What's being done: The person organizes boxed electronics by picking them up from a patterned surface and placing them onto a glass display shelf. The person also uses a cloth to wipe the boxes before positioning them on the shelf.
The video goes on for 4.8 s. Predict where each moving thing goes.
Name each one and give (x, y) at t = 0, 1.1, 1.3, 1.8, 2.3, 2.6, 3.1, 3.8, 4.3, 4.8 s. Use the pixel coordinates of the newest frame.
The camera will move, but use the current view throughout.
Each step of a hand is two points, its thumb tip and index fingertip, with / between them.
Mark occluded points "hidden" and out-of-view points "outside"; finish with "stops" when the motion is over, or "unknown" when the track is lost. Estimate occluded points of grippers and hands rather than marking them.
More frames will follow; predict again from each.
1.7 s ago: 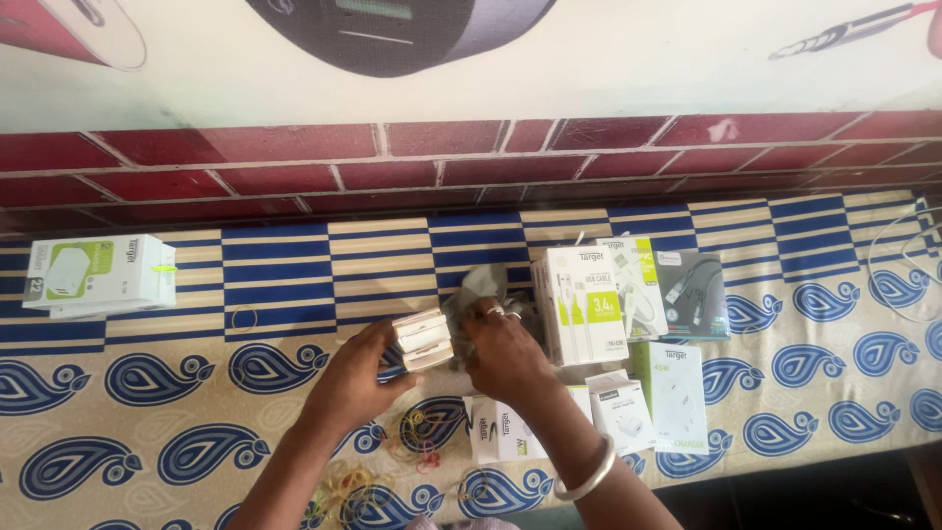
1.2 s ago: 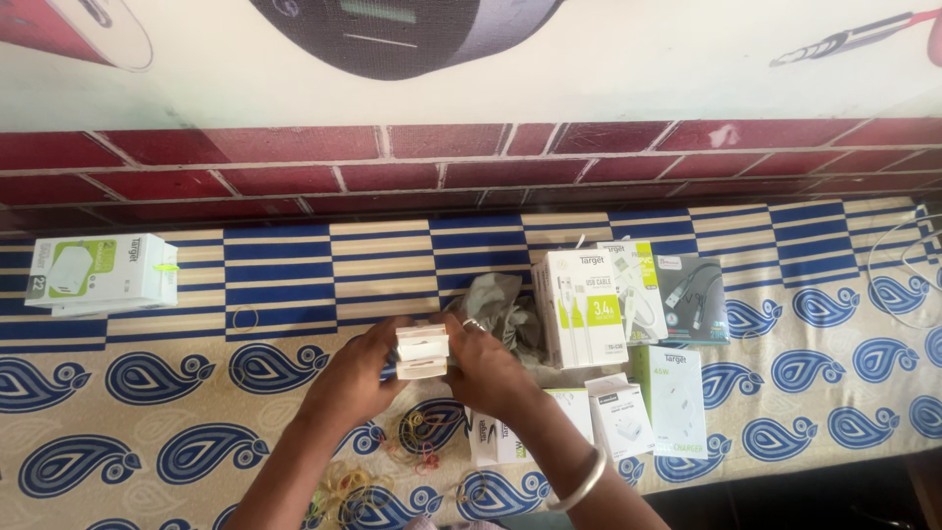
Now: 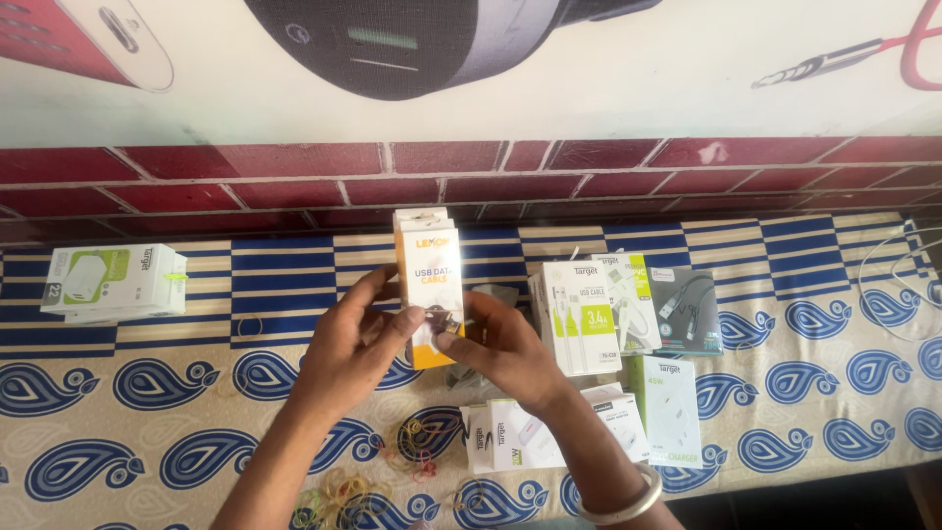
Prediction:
stack of orange and white Lemon USB cable boxes: (431, 289) (416, 294) (421, 300) (446, 280) (435, 295) (437, 295) (432, 297) (427, 283) (438, 238) (433, 49)
left hand: (416, 314)/(406, 271) (426, 325)/(433, 305) (421, 335)/(438, 317) (447, 328)/(444, 290) (448, 323)/(430, 290) (444, 329)/(435, 295) (438, 333)/(435, 292) (463, 336)/(438, 299) (453, 304)/(416, 236) (375, 167)/(334, 25)
right hand: (438, 341)/(431, 310) (482, 328)/(472, 294) (495, 346)/(439, 349) (457, 365)/(467, 325) (426, 391)/(475, 322) (434, 381)/(471, 323) (468, 357)/(465, 314) (436, 371)/(478, 305) (460, 330)/(466, 230) (488, 200)/(510, 81)

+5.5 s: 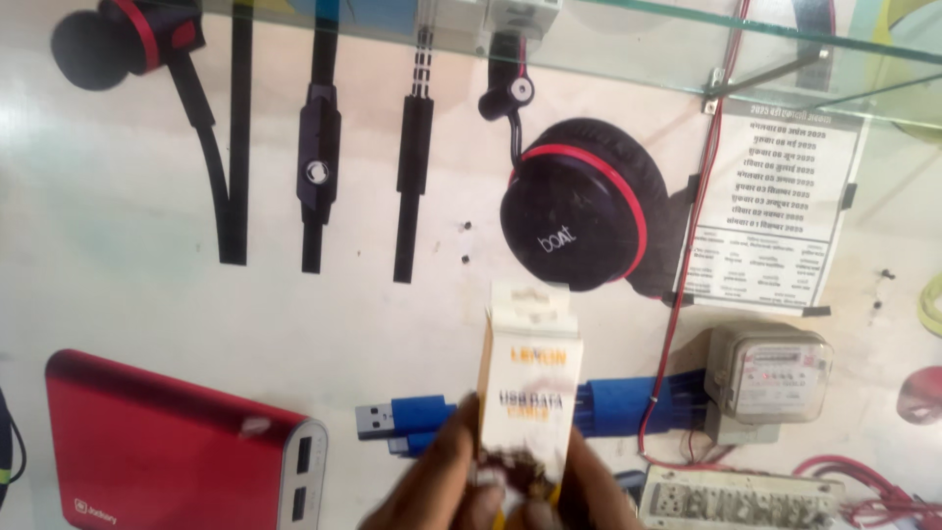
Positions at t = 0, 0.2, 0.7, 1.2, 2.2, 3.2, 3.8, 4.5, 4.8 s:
stack of orange and white Lemon USB cable boxes: (527, 405) (525, 324) (569, 128) outside outside outside outside stops
left hand: (485, 469)/(485, 398) (479, 400)/(472, 318) (520, 239)/(514, 148) outside outside outside outside outside outside
right hand: (543, 496)/(557, 433) (539, 430)/(550, 351) (573, 241)/(575, 169) outside outside outside outside outside outside

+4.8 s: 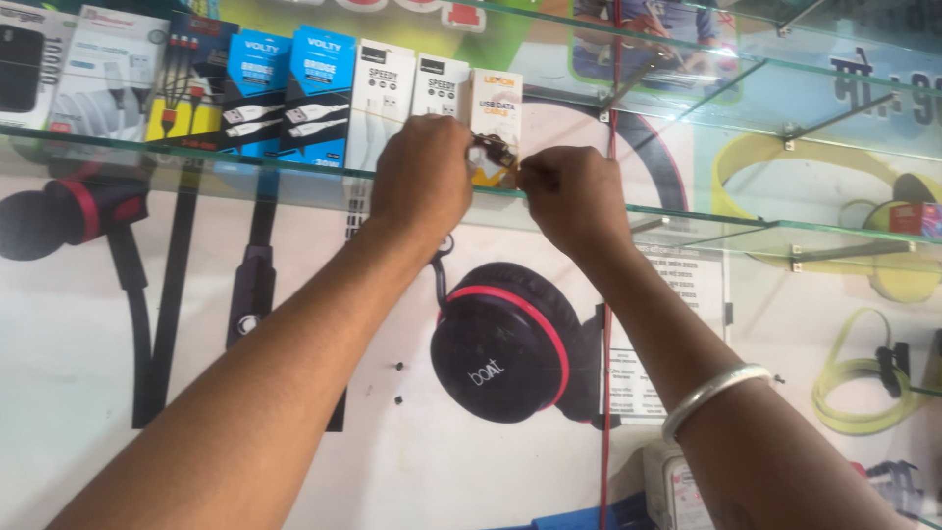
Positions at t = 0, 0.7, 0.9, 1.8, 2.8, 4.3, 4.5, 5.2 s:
left hand: (455, 157)/(463, 158) (471, 163)/(461, 154) (475, 166)/(464, 159) (458, 157)/(460, 150) (473, 235)/(470, 200) outside outside outside
right hand: (527, 175)/(527, 169) (522, 175)/(527, 174) (520, 170)/(525, 171) (516, 174)/(524, 173) (536, 213)/(535, 183) outside outside outside

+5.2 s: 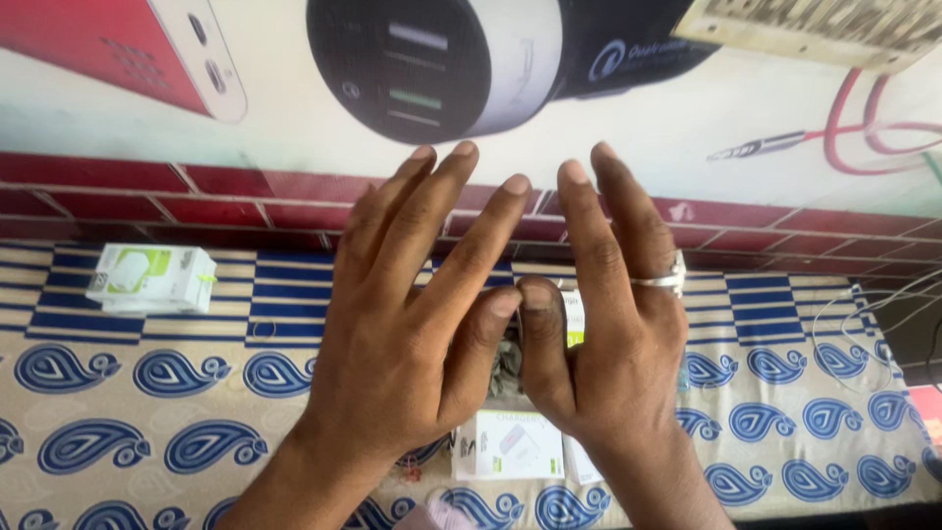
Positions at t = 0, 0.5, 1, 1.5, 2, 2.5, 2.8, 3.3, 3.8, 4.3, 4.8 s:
grey cloth: (508, 365) (508, 365) (497, 339) (512, 358) (551, 364) (517, 379) (505, 362) (495, 328) (515, 319) (518, 335) (525, 346)
white Target charger box: (518, 445) (518, 445) (518, 445) (518, 445) (526, 439) (484, 394) (464, 348) (473, 341) (487, 343) (486, 345) (485, 354)
left hand: (507, 291)/(516, 195) (476, 326)/(490, 286) (494, 356)/(496, 314) (500, 362)/(509, 333) (495, 478)/(504, 397) (468, 416)/(482, 345) (453, 336)/(444, 310) (456, 336)/(459, 311) (444, 314)/(463, 309) (443, 315)/(463, 315) (480, 372)/(475, 323)
right hand: (543, 267)/(579, 168) (591, 320)/(541, 286) (570, 340)/(531, 337) (500, 391)/(513, 323) (553, 368)/(584, 344) (518, 396)/(539, 372) (498, 381)/(514, 346) (495, 364)/(492, 324) (510, 344)/(514, 301) (510, 366)/(516, 320) (528, 358)/(525, 327)

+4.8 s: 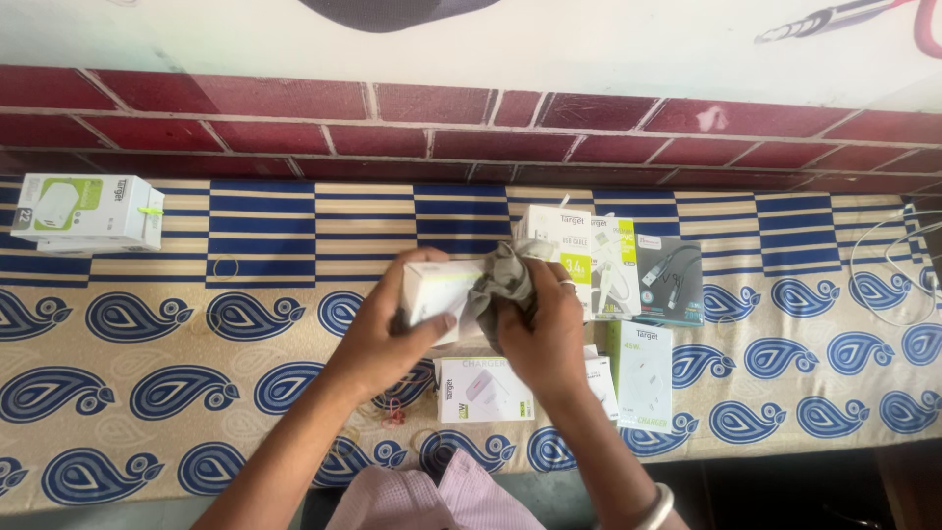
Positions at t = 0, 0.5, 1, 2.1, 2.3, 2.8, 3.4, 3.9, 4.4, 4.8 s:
grey cloth: (503, 287) (490, 271) (504, 264) (453, 303) (517, 273) (511, 272) (464, 272) (453, 273) (496, 243) (542, 272)
white Target charger box: (449, 299) (457, 302) (437, 293) (446, 267) (452, 289) (462, 274) hidden hidden (445, 280) (375, 296)
left hand: (451, 318)/(445, 259) (450, 333)/(455, 275) (435, 310)/(434, 266) (419, 276)/(422, 269) (445, 299)/(423, 267) (460, 302)/(450, 264) (439, 313)/(431, 232) (442, 310)/(426, 231) (451, 297)/(424, 236) (382, 271)/(368, 246)
right hand: (510, 300)/(506, 263) (512, 310)/(485, 254) (512, 289)/(498, 255) (467, 344)/(461, 292) (518, 287)/(520, 261) (514, 294)/(513, 258) (465, 319)/(451, 268) (467, 318)/(448, 266) (493, 285)/(490, 245) (548, 285)/(549, 258)

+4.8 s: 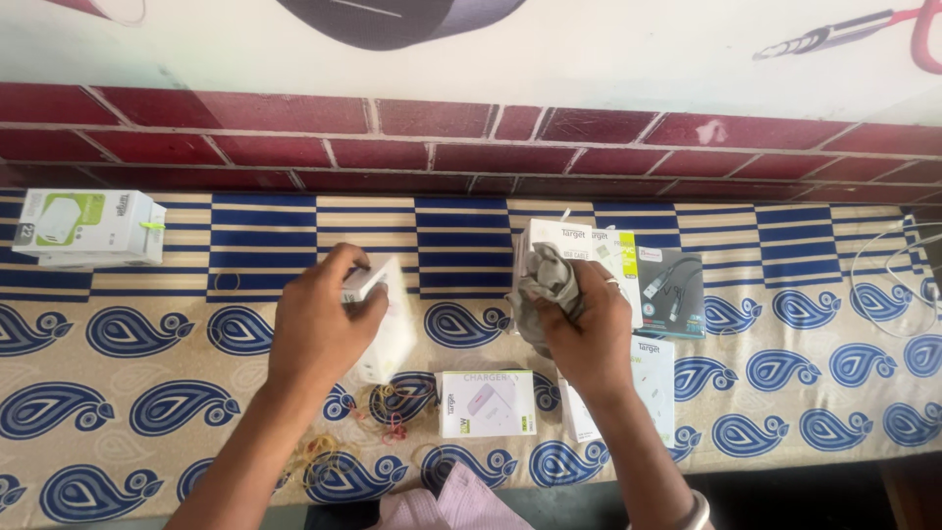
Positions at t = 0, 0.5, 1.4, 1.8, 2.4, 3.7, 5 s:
grey cloth: (545, 291) (546, 299) (531, 312) (534, 315) (547, 313) (535, 310) (501, 302)
white Target charger box: (487, 403) (487, 403) (480, 356) (467, 348) (474, 342) (474, 327) (471, 317)
left hand: (384, 290)/(370, 265) (394, 276)/(391, 255) (460, 395)/(464, 298) (442, 367)/(471, 318) (432, 370)/(474, 327) (468, 344)/(456, 336) (450, 309)/(445, 290)
right hand: (551, 304)/(552, 277) (538, 306)/(546, 285) (528, 326)/(533, 302) (535, 329)/(538, 303) (541, 317)/(551, 301) (532, 318)/(539, 292) (503, 311)/(505, 290)

